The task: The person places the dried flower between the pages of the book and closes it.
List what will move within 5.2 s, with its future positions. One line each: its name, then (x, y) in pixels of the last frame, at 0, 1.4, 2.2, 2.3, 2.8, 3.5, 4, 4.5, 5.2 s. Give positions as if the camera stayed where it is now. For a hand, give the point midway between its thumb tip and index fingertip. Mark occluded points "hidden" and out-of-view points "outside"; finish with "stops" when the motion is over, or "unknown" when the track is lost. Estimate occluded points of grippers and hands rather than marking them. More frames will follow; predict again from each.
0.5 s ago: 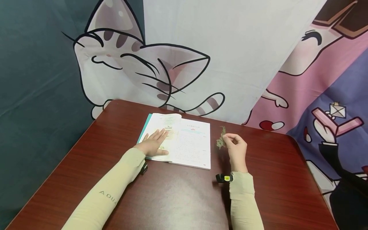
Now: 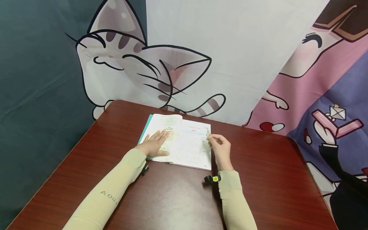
dried green flower sprig: (206, 139) (186, 139) stops
right hand: (209, 137) (188, 136) (188, 137) (188, 137) (189, 137) (183, 146) (169, 156) (172, 155) (172, 152)

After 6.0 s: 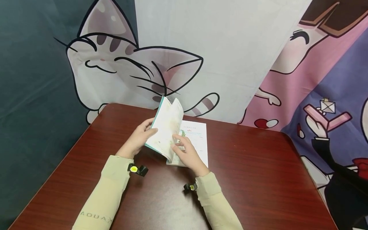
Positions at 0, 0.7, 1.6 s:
illustrated paperback book: (176, 135) (186, 140) (189, 143)
left hand: (156, 123) (182, 137) (190, 154)
right hand: (171, 141) (188, 130) (202, 143)

